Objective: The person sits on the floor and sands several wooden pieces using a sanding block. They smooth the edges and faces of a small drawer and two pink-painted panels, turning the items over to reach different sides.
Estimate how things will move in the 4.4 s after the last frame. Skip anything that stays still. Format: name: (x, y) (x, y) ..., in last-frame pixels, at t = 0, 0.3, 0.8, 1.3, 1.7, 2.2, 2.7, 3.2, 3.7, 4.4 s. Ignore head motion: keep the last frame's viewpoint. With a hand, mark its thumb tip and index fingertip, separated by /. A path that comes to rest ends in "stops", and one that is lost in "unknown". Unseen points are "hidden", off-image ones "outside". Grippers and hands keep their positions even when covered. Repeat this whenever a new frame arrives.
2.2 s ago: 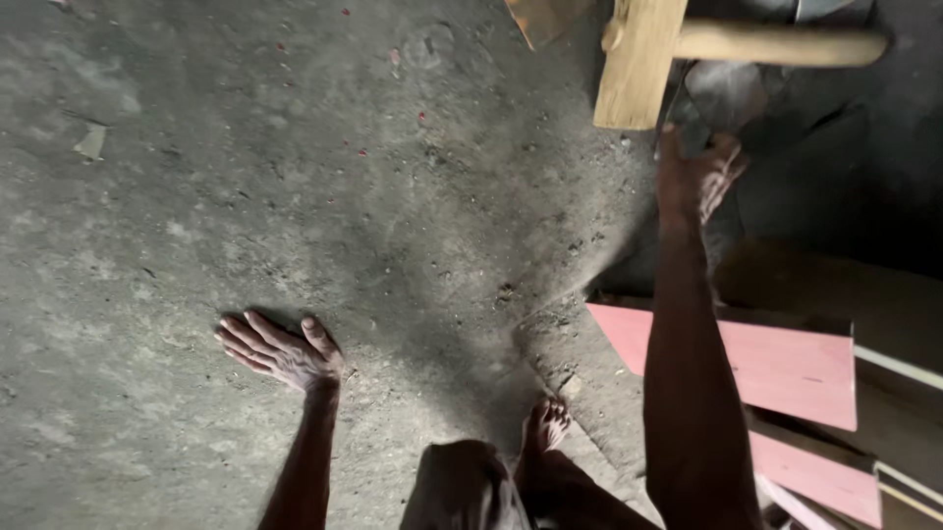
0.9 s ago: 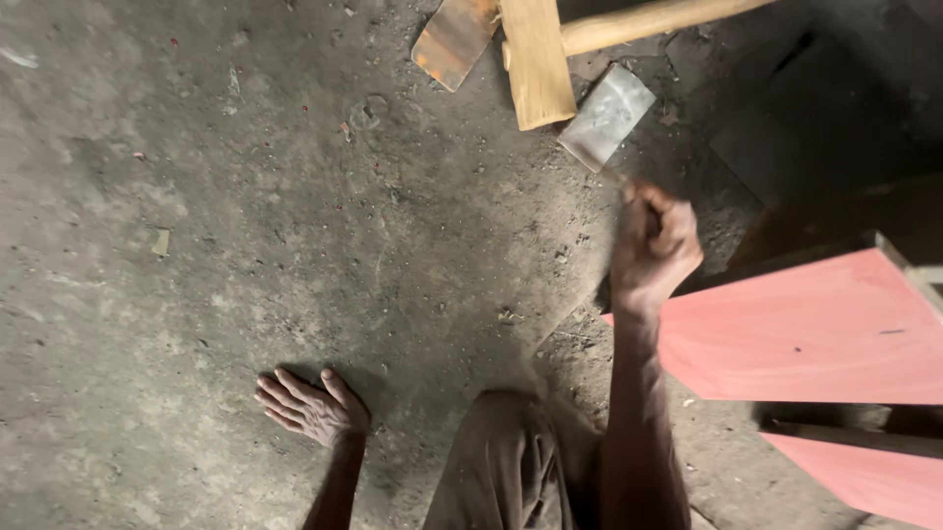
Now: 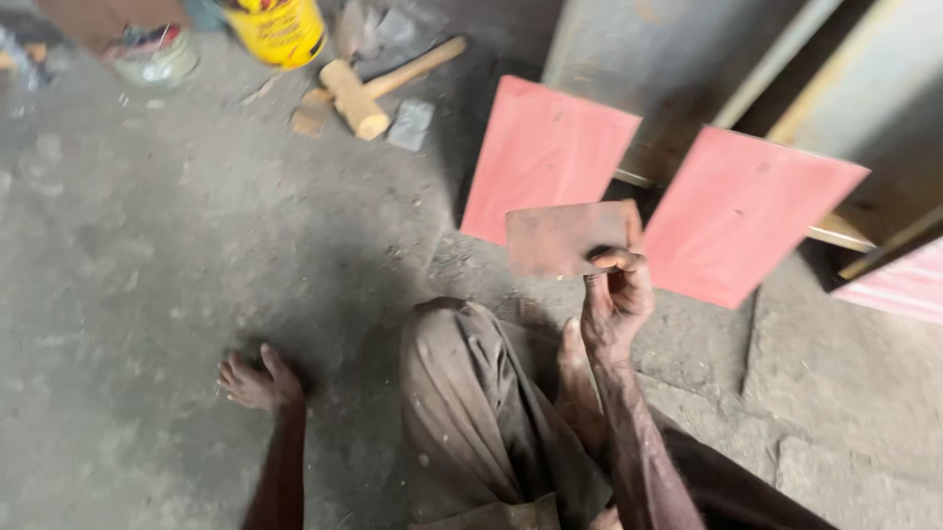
thin rectangular metal scraper: (569, 238) (618, 262) (490, 286) (418, 206) (404, 211) (389, 213) (395, 194) (572, 219) (764, 330) (758, 406)
left hand: (276, 331)/(234, 330) (411, 415)/(425, 409) (297, 361)/(286, 345) (269, 357)/(236, 352) (269, 365)/(238, 359) (267, 367)/(237, 360) (266, 366)/(235, 360) (264, 344)/(221, 340) (426, 390)/(421, 380) (702, 324)/(671, 303)
right hand: (590, 254)/(597, 257) (644, 288)/(658, 285) (524, 283)/(521, 275) (445, 220)/(449, 243) (430, 212)/(430, 238) (409, 228)/(411, 223) (415, 214)/(413, 213) (573, 252)/(562, 234) (769, 358)/(763, 324) (821, 432)/(808, 413)

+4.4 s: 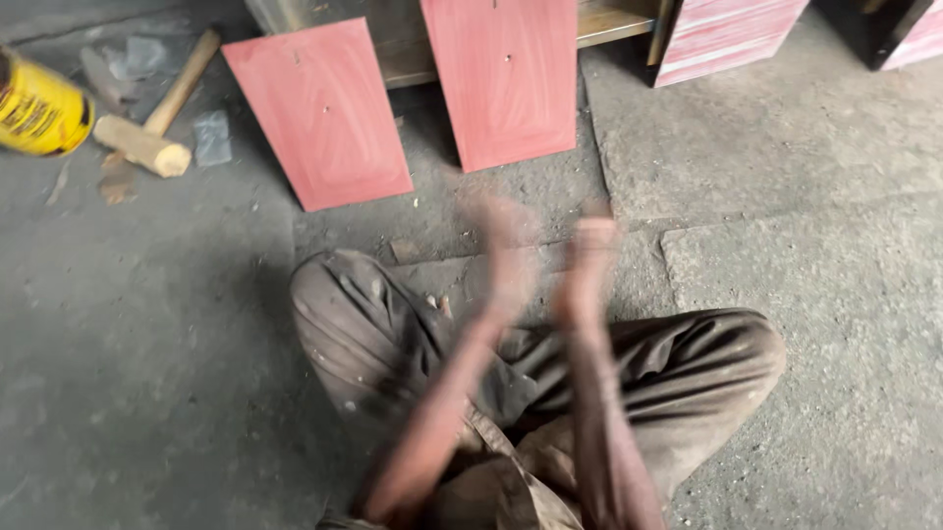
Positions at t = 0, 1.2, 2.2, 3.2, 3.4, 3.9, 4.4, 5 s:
thin rectangular metal scraper: (592, 233) (575, 271) (677, 243) (838, 272) (873, 302) hidden hidden hidden
pink-painted panel: (507, 74) (507, 74) (557, 93) (712, 276) (759, 294) (929, 355) (941, 350) (901, 323)
left hand: (473, 192)/(475, 184) (555, 253)/(565, 249) (525, 110)/(481, 86) (644, 283)/(650, 220) (680, 295)/(676, 260) (763, 293)/(775, 279) (774, 341)/(776, 310) (732, 324)/(733, 294)
right hand: (638, 228)/(644, 216) (597, 272)/(564, 288) (684, 257)/(686, 241) (795, 331)/(845, 286) (809, 335)/(860, 294) (810, 366)/(849, 330) (921, 374)/outside (858, 357)/(873, 308)

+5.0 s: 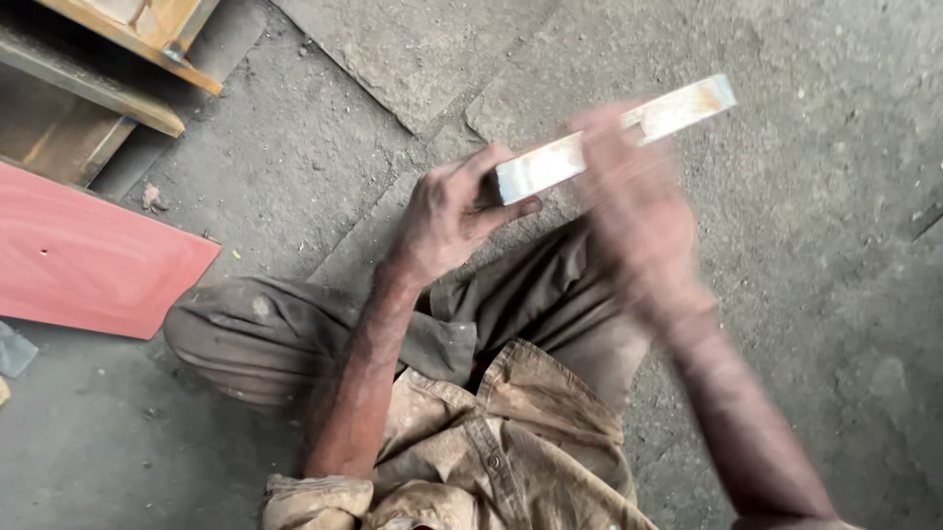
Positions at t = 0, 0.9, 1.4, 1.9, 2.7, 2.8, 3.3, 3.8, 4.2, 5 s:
thin rectangular metal scraper: hidden hidden (408, 165) hidden hidden hidden hidden (676, 170) (760, 107) (432, 152)
pink-painted panel: (614, 138) (528, 133) (527, 122) (522, 122) (498, 142) (496, 141) (465, 159) (489, 139) (615, 114) (541, 121)
left hand: (535, 199)/(520, 168) (464, 204)/(450, 170) (461, 189)/(441, 149) (459, 180)/(441, 148) (453, 184)/(435, 145) (449, 183)/(430, 146) (432, 195)/(371, 116) (564, 109)/(526, 78) (534, 150)/(517, 118) (403, 134)/(443, 149)
right hand: (654, 150)/(634, 98) (558, 164)/(490, 123) (435, 232)/(389, 203) (513, 169)/(456, 135) (556, 124)/(518, 71) (540, 120)/(504, 73) (571, 116)/(572, 60) (692, 167)/(714, 121) (719, 167)/(754, 111) (474, 197)/(425, 166)

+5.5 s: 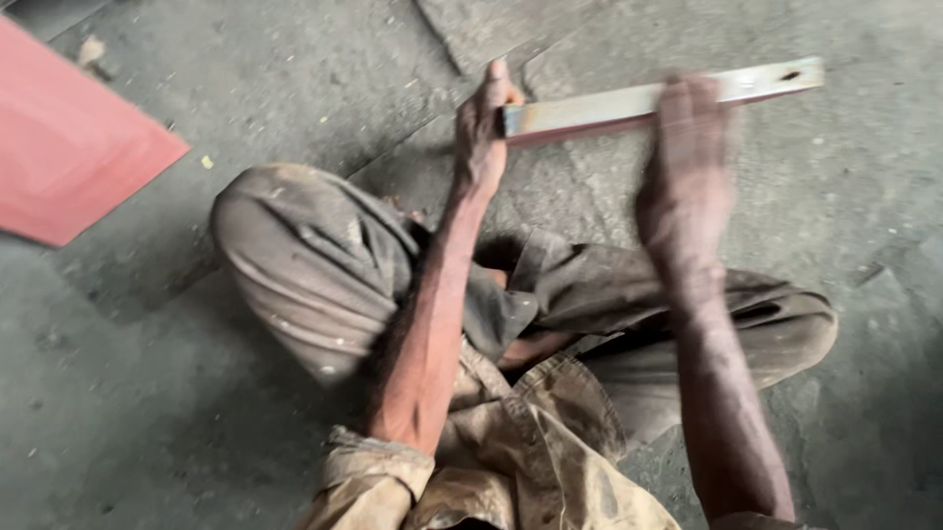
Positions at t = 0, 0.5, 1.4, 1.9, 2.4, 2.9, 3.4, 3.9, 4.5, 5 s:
thin rectangular metal scraper: hidden hidden (683, 84) (701, 78) (703, 81) (840, 136) (812, 68) (819, 72) (848, 145) (777, 177)
pink-painted panel: (651, 103) (668, 100) (641, 105) (648, 105) (639, 107) (647, 107) (666, 106) (670, 104) (661, 106) (629, 159)
left hand: (491, 74)/(518, 112) (496, 69)/(520, 109) (606, 103)/(570, 96) (620, 122)/(572, 109) (619, 127)/(574, 113) (629, 111)/(587, 108) (675, 113)/(635, 98) (677, 110)/(635, 98) (683, 107)/(638, 84) (639, 184)/(600, 140)
right hand: (646, 141)/(641, 84) (585, 150)/(558, 100) (677, 131)/(684, 81) (678, 113)/(707, 63) (662, 113)/(715, 76) (795, 160)/(832, 107) (809, 106)/(799, 60) (828, 100)/(806, 66) (848, 149)/(838, 135) (770, 163)/(796, 155)

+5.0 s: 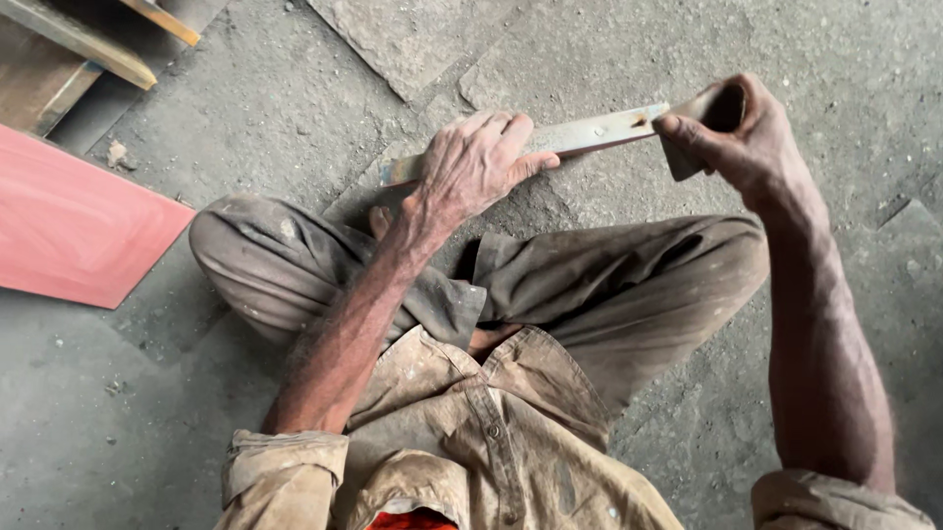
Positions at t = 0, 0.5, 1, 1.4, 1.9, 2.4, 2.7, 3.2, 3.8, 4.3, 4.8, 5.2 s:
thin rectangular metal scraper: (695, 130) (689, 123) (677, 151) (666, 144) (657, 143) (653, 87) (568, 104) (457, 130) (573, 102) (577, 106) (691, 204) (745, 136)
pink-painted panel: (542, 144) (544, 155) (540, 152) (540, 144) (542, 138) (545, 134) (538, 144) (570, 126) (564, 124) (523, 143) (494, 150) (583, 153)
left hand: (554, 164)/(516, 134) (555, 179)/(517, 146) (555, 173)/(518, 136) (556, 157)/(518, 134) (560, 148)/(523, 124) (541, 172)/(512, 111) (443, 189)/(432, 151) (419, 157)/(438, 121) (466, 172)/(447, 137) (475, 160)/(464, 118) (666, 100)/(616, 94) (559, 96)/(546, 121)
right hand: (679, 118)/(713, 104) (661, 131)/(669, 116) (670, 107)/(687, 108) (677, 124)/(682, 140) (663, 132)/(663, 137) (635, 146)/(645, 105) (560, 161)/(542, 112) (495, 188)/(444, 146) (558, 166)/(525, 117) (562, 165)/(561, 121) (721, 217)/(726, 181) (702, 198)/(734, 148)

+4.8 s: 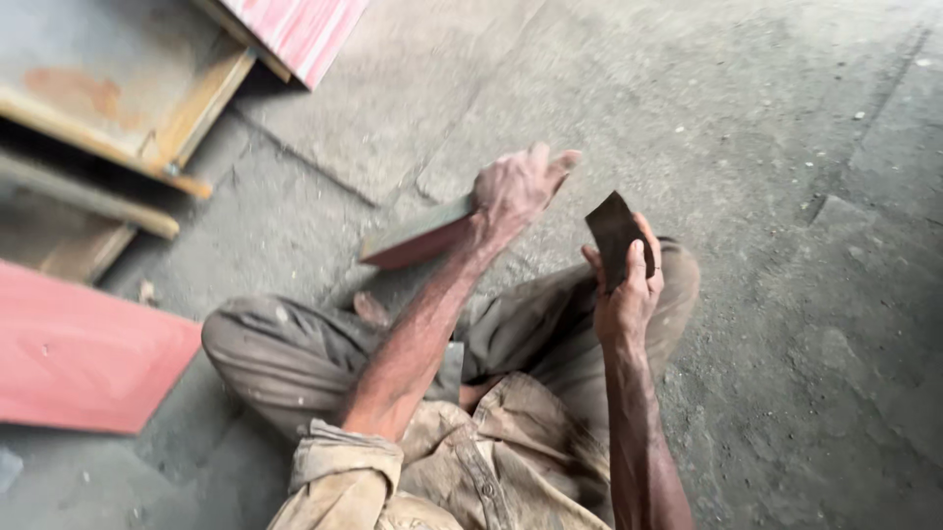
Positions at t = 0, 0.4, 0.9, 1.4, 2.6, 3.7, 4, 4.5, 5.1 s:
thin rectangular metal scraper: (617, 236) (621, 173) (557, 161) (510, 170) (614, 194) (547, 186) (557, 175) (561, 179) (565, 182)
pink-painted panel: (449, 228) (506, 212) (481, 213) (488, 206) (493, 221) (501, 221) (491, 216) (493, 208) (458, 202)
left hand: (573, 162)/(538, 166) (470, 174)/(475, 196) (443, 198)/(461, 205) (433, 193)/(453, 198) (390, 229)/(417, 232) (412, 222)/(436, 236) (412, 220)/(436, 226) (378, 217)/(411, 229) (341, 210)/(369, 209)
right hand: (643, 241)/(640, 212) (610, 226)/(613, 183) (545, 189)/(529, 164) (522, 216)/(506, 187) (621, 219)/(614, 194) (531, 253)/(536, 202) (522, 222)/(519, 194) (512, 250)/(503, 215) (545, 209)/(553, 166)

